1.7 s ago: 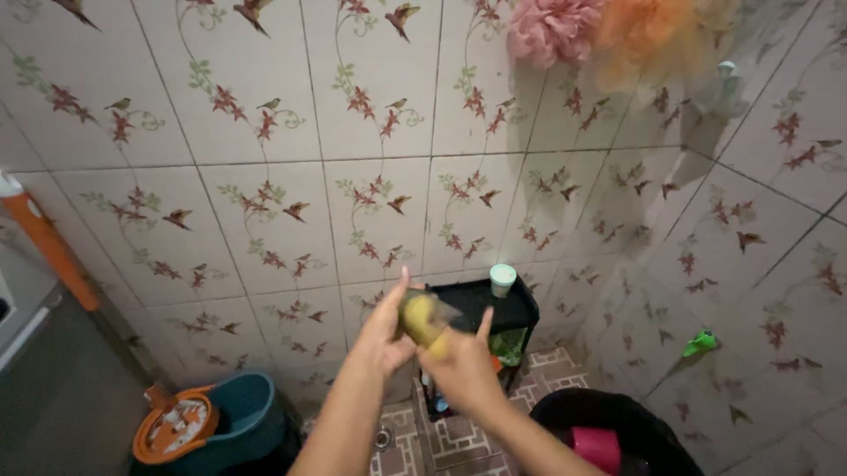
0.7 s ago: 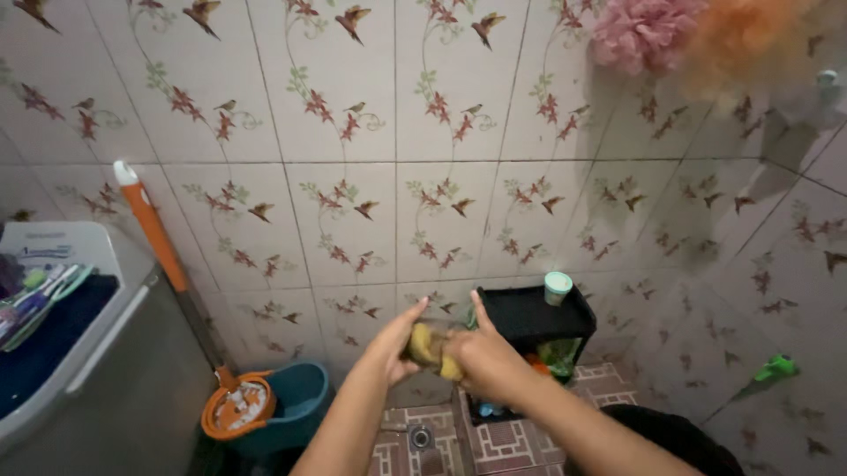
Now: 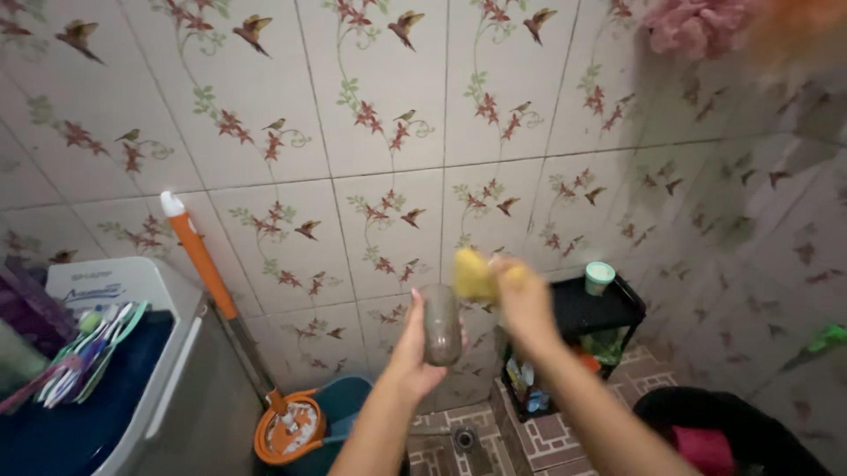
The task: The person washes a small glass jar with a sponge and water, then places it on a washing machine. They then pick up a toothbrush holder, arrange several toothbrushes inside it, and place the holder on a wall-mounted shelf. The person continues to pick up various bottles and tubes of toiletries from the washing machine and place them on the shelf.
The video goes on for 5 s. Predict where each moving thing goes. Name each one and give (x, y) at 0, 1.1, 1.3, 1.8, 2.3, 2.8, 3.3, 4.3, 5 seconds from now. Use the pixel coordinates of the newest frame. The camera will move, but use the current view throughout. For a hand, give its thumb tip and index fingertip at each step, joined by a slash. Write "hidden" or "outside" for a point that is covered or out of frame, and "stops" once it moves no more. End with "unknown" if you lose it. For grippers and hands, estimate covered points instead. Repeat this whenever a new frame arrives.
clear glass jar: (441, 325) (608, 352) (622, 394) (617, 425) (636, 412) (637, 414) (635, 415) (631, 417) (490, 440)
yellow sponge: (475, 276) (630, 346) (644, 393) (636, 429) (655, 418) (654, 418) (652, 419) (648, 422) (498, 436)
pink water dipper: (703, 450) (703, 450) (703, 450) (703, 450) (703, 450) (703, 450) (676, 459) (678, 451) (660, 407)
left hand: (413, 291)/(450, 303) (623, 347)/(600, 333) (636, 390)/(604, 378) (631, 428)/(609, 405) (654, 426)/(624, 397) (655, 427)/(623, 399) (652, 428)/(622, 399) (651, 431)/(618, 403) (502, 452)/(480, 424)
right hand: (494, 256)/(486, 259) (687, 368)/(689, 359) (759, 445)/(765, 444) outside (722, 460)/(751, 455) (721, 453)/(735, 452) (696, 464)/(724, 454) (682, 455)/(684, 454) (687, 446)/(690, 451)

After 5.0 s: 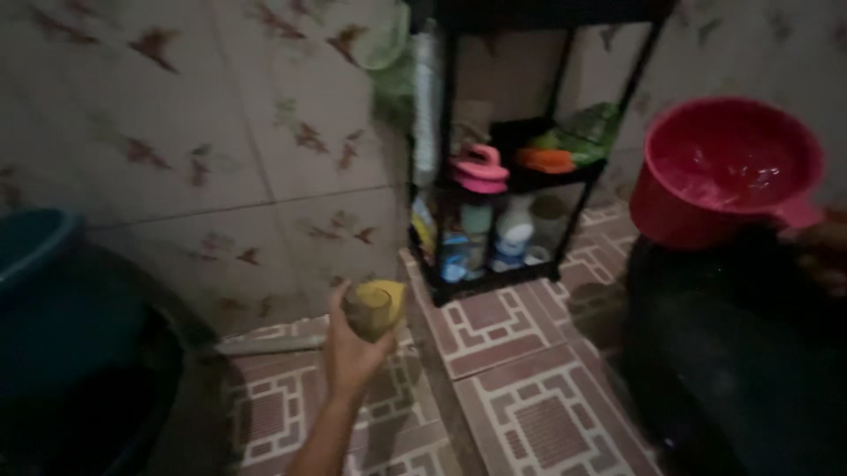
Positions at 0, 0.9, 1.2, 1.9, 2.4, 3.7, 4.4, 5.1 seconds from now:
clear glass jar: (368, 308) (311, 360) (316, 341) (363, 320) (395, 334) (401, 351) (387, 323) (385, 317)
yellow sponge: (385, 299) (338, 320) (324, 327) (399, 349) (431, 352) (402, 297) (390, 305) (404, 316)
pink water dipper: (725, 172) (184, 246) (195, 244) (430, 215) (736, 327) (560, 354) stops
left hand: (394, 328)/(346, 279) (346, 363)/(302, 337) (332, 362)/(295, 324) (394, 326)/(344, 299) (369, 312)/(384, 299) (386, 317)/(387, 317) (355, 311)/(387, 312) (370, 308)/(395, 305)
right hand: (772, 262)/(775, 273) (274, 290)/(289, 282) (296, 281)/(303, 264) (437, 281)/(451, 262) (666, 266)/(670, 272) (401, 298)/(407, 276) (407, 298)/(391, 289) (382, 280)/(378, 278)

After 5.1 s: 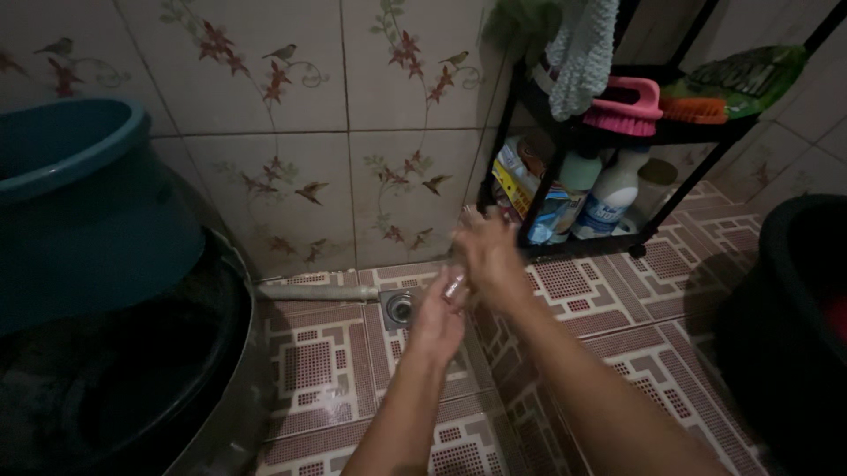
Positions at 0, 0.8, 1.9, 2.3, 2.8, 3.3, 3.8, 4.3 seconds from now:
clear glass jar: (457, 278) (440, 326) (433, 303) (462, 301) (481, 276) (537, 204) outside hidden
yellow sponge: (480, 278) (484, 293) hidden hidden (766, 57) (647, 74) outside hidden
left hand: (443, 265)/(467, 265) (439, 295)/(438, 305) (447, 277)/(418, 295) (478, 271)/(450, 275) (488, 255)/(473, 262) (530, 196)/(521, 196) outside unknown
right hand: (463, 235)/(452, 234) (482, 259)/(475, 271) (485, 176)/(491, 195) (495, 218)/(506, 221) (723, 57)/(691, 59) (626, 83)/(633, 65) (657, 77)/(668, 92) unknown

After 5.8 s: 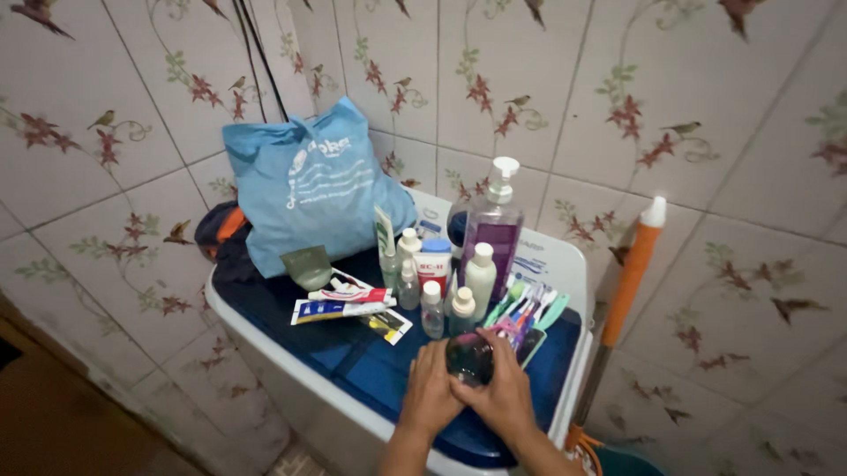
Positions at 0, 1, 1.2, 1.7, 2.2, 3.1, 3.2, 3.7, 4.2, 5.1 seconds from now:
clear glass jar: (470, 360) (464, 347) (459, 348) (459, 355) (455, 360) (458, 355) (457, 353) (454, 353) (454, 353) (460, 356)
mint green foot file: (539, 333) (539, 333) (537, 331) (567, 330) (481, 292) (456, 317) stops
green and white toothbrush: hidden hidden hidden hidden hidden hidden (530, 330) (535, 329) (544, 326) (544, 341)
left hand: (475, 377)/(452, 338) (479, 368)/(445, 340) (474, 369)/(440, 337) (473, 377)/(439, 342) (468, 378)/(435, 343) (471, 377)/(437, 345) stops
right hand: (452, 375)/(481, 325) (554, 346)/(561, 345) (539, 332)/(547, 341) (567, 343)/(569, 346) (479, 315)/(485, 311) (489, 333)/(489, 323) (534, 330)/(541, 320) (530, 350)/(540, 353) (543, 352)/(550, 351) (550, 369)/(567, 343)

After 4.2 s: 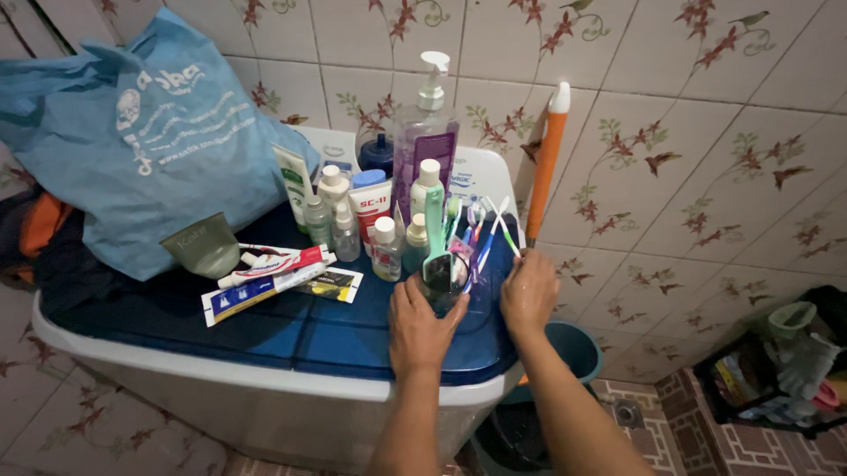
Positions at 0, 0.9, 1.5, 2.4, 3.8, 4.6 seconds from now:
clear glass jar: (442, 283) (449, 284) (457, 292) (459, 289) (447, 304) (448, 300)
pink toothbrush: (461, 243) (461, 243) (461, 243) (488, 221) (443, 289) (433, 289)
green and white toothbrush: (508, 235) (504, 251) (516, 249) (534, 276) stops
left hand: (466, 296)/(419, 281) (472, 297)/(426, 282) (478, 306)/(429, 283) (479, 308)/(433, 282) (478, 311)/(427, 293) (474, 313)/(418, 283)
right hand: (516, 259)/(521, 256) (520, 273)/(528, 246) (510, 269)/(518, 241) (519, 205)/(514, 193) (451, 294)/(430, 273) (437, 252)/(475, 275)

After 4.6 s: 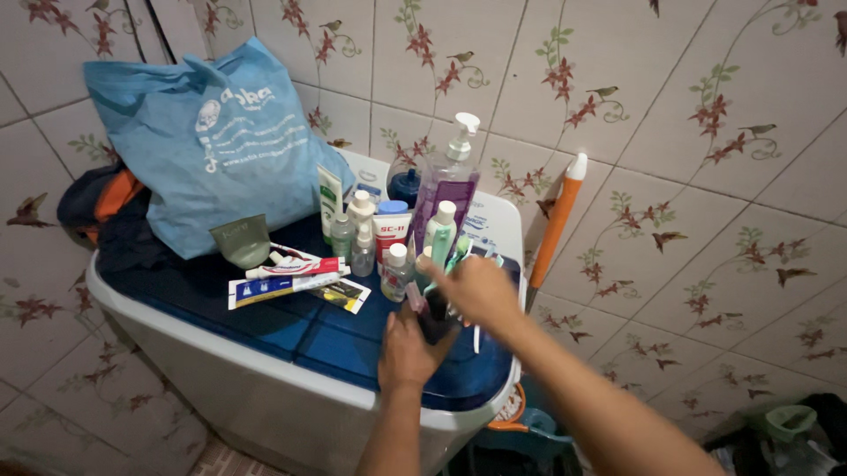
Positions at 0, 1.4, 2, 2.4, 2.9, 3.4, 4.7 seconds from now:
blue and white toothbrush: hidden (505, 237) (435, 277) stops
green and white toothbrush: (510, 304) (510, 304) (510, 304) (510, 304) (497, 294) (491, 241) (443, 288)
right hand: (430, 270)/(462, 297) (520, 220)/(516, 229) (437, 287)/(442, 282) (486, 253)/(486, 264) (489, 299)/(497, 292) (491, 237)/(494, 226) (491, 289)/(499, 300)

